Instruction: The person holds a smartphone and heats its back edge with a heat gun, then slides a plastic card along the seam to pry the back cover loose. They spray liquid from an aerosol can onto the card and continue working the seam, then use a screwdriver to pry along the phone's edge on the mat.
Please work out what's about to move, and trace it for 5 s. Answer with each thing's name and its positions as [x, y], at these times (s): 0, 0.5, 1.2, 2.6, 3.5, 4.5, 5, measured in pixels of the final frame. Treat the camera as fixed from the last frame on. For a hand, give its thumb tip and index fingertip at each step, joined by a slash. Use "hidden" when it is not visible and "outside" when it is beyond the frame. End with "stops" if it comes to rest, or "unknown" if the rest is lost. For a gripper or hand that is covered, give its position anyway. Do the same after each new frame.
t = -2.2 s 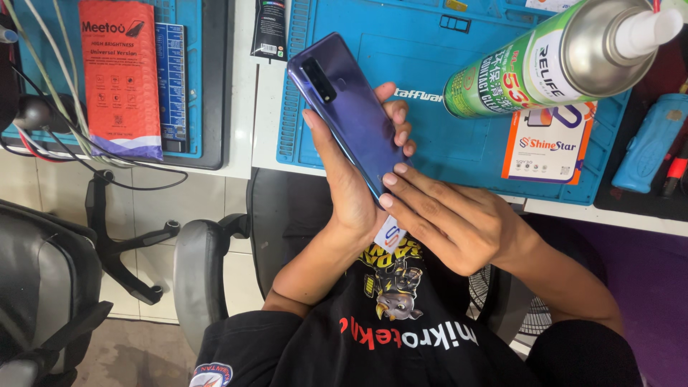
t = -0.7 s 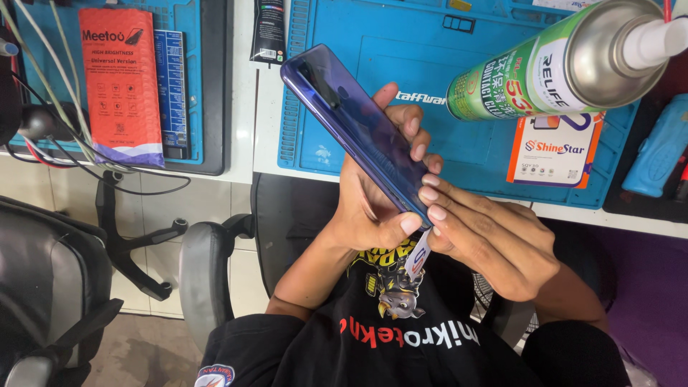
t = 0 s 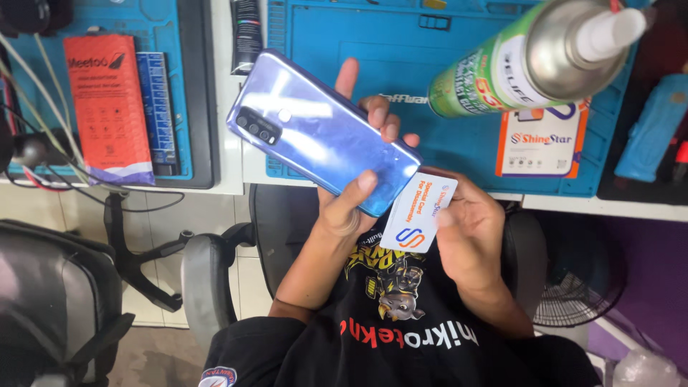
blue-purple smartphone: [323, 131] [312, 169] [304, 181] [305, 179] [296, 185] [324, 135] [345, 145]
white plastic pry card: [418, 213] [418, 212] [415, 215] [415, 224] [418, 216] [414, 216] [434, 271]
left hand: [375, 180]/[347, 73] [278, 200]/[350, 137] [267, 206]/[344, 150] [253, 198]/[350, 166] [264, 207]/[343, 168] [274, 161]/[350, 79] [294, 161]/[374, 79]
right hand: [435, 204]/[424, 170] [407, 197]/[406, 195] [406, 192]/[401, 200] [400, 211]/[392, 216] [399, 204]/[394, 213] [410, 226]/[426, 190] [409, 244]/[394, 223]

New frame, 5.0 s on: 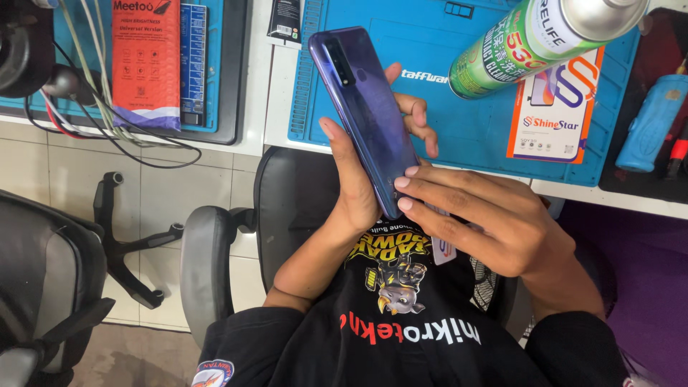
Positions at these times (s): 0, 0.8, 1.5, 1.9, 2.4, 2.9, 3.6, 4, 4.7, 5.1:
blue-purple smartphone: [365, 118] [381, 123] [362, 125] [352, 131] [343, 146] [343, 157] [348, 150] [350, 150] [359, 152] [358, 156]
white plastic pry card: [443, 245] [431, 246] [439, 260] [447, 261] [457, 262] [470, 277] [477, 281] [490, 277] [483, 291] [490, 287]
left hand: [317, 125]/[393, 67] [331, 115]/[412, 83] [321, 130]/[383, 81] [317, 140]/[363, 81] [328, 155]/[348, 91] [336, 162]/[351, 103] [330, 149]/[363, 99] [334, 152]/[363, 100] [332, 148]/[378, 105] [325, 150]/[377, 111]
right hand: [419, 221]/[407, 195] [420, 220]/[410, 190] [403, 225]/[403, 188] [406, 231]/[408, 192] [423, 221]/[419, 193] [424, 233]/[426, 201] [417, 247]/[418, 198] [423, 239]/[423, 195] [416, 249]/[426, 197] [426, 251]/[421, 194]

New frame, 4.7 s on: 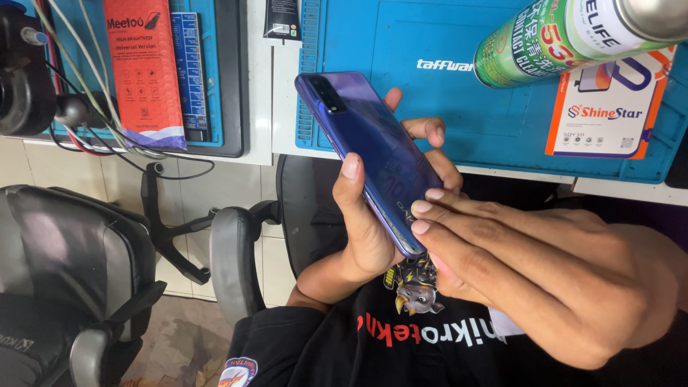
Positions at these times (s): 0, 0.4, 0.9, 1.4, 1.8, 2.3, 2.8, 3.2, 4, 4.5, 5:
blue-purple smartphone: [372, 158] [370, 161] [367, 162] [366, 166] [363, 166] [360, 158] [365, 88] [361, 73] [352, 103] [377, 172] [351, 134]
white plastic pry card: [506, 321] [515, 317] [522, 313] [518, 324] [532, 316] [533, 295] [476, 191] [454, 170] [410, 69] [415, 47] [415, 47]
left hand: [342, 154]/[395, 95] [337, 154]/[394, 100] [333, 155]/[390, 101] [330, 163]/[390, 106] [331, 162]/[386, 110] [328, 158]/[378, 106] [321, 115]/[393, 45] [392, 140]/[368, 37] [342, 120]/[362, 74] [274, 135]/[372, 86] [259, 88]/[276, 58]
right hand: [434, 267]/[444, 215] [444, 268]/[438, 211] [438, 256]/[434, 210] [437, 268]/[436, 217] [448, 263]/[435, 213] [447, 246]/[421, 199] [422, 209]/[450, 139] [447, 159]/[459, 118] [408, 92]/[429, 28] [447, 127]/[454, 111] [435, 186]/[430, 158]

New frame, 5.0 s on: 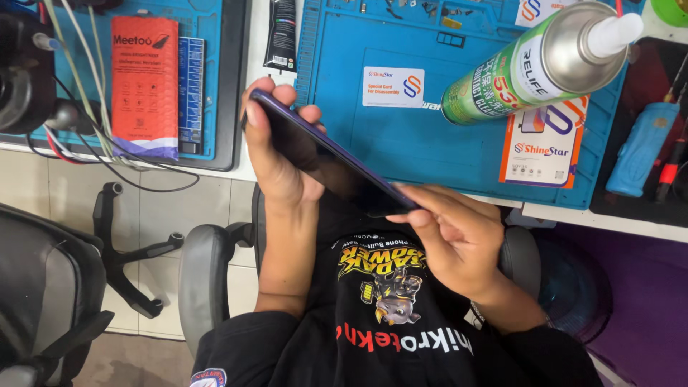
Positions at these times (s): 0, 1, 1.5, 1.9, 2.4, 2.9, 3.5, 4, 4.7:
blue-purple smartphone: [333, 159] [370, 164] [375, 177] [387, 197] [399, 210] [431, 220] [422, 181] [432, 191] [423, 195]
left hand: [249, 113]/[265, 88] [370, 129]/[354, 121] [427, 207]/[381, 162] [434, 229]/[395, 188] [434, 239]/[398, 209] [450, 243]/[422, 205] [425, 201]/[418, 156] [436, 208]/[429, 170] [432, 217]/[419, 171]
right hand: [409, 208]/[404, 183] [416, 187]/[413, 166] [417, 191]/[429, 158] [434, 200]/[439, 178] [441, 226]/[444, 201] [454, 198]/[462, 186] [454, 194]/[453, 170] [457, 206]/[458, 182] [441, 215]/[443, 189]

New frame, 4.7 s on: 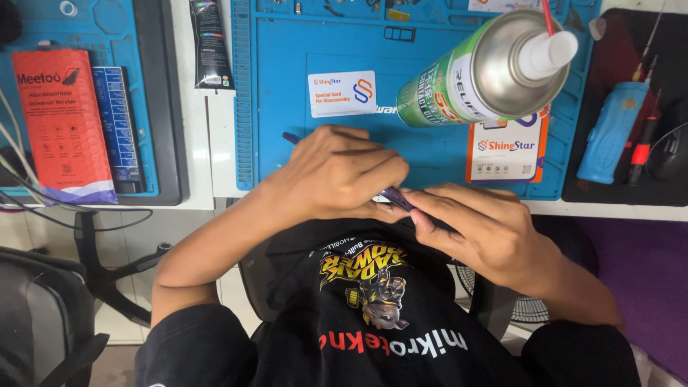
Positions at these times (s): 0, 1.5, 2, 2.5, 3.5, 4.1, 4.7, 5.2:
blue-purple smartphone: [393, 198] [321, 182] [344, 199] [324, 180] [330, 164] [412, 197] [419, 210] [423, 207]
silver screwdriver with red cap: hidden [639, 106] [639, 106] [639, 106] [552, 101] [610, 197] [581, 211] [549, 250]
left hand: [405, 219]/[386, 173] [359, 203]/[310, 172] [382, 221]/[341, 191] [358, 196]/[351, 170] [363, 164]/[363, 146] [445, 208]/[447, 188] [453, 229]/[451, 200] [454, 224]/[457, 195]

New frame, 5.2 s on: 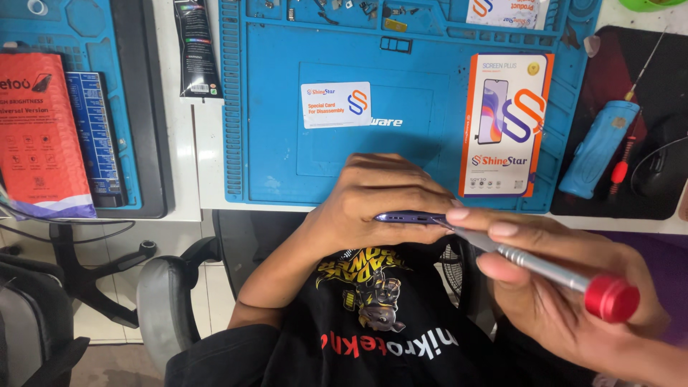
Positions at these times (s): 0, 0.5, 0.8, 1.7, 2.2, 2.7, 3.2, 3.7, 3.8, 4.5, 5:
blue-purple smartphone: [415, 218] [419, 223] [419, 213] [419, 214] [420, 212] [421, 211] [422, 206] [411, 240] [403, 250] [402, 230] [411, 223]
silver screwdriver with red cap: [537, 264] [535, 250] [515, 262] [525, 250] [536, 247] [537, 219] [578, 185] [464, 28] [437, 12] outside outside
left hand: [446, 235]/[449, 208] [445, 240]/[451, 213] [447, 231]/[453, 204] [446, 234]/[453, 206] [450, 231]/[453, 204] [450, 229]/[453, 202] [451, 233]/[450, 192] [445, 257]/[423, 227] [441, 266]/[417, 237] [439, 245]/[412, 219] [447, 240]/[425, 214]
right hand: [505, 283]/[515, 234] [536, 276]/[518, 197] [566, 332]/[549, 249] [559, 287]/[533, 252] [536, 266]/[605, 248] [521, 249]/[567, 192] [482, 178]/[547, 96] [435, 73]/outside [413, 60]/outside [373, 39]/outside outside

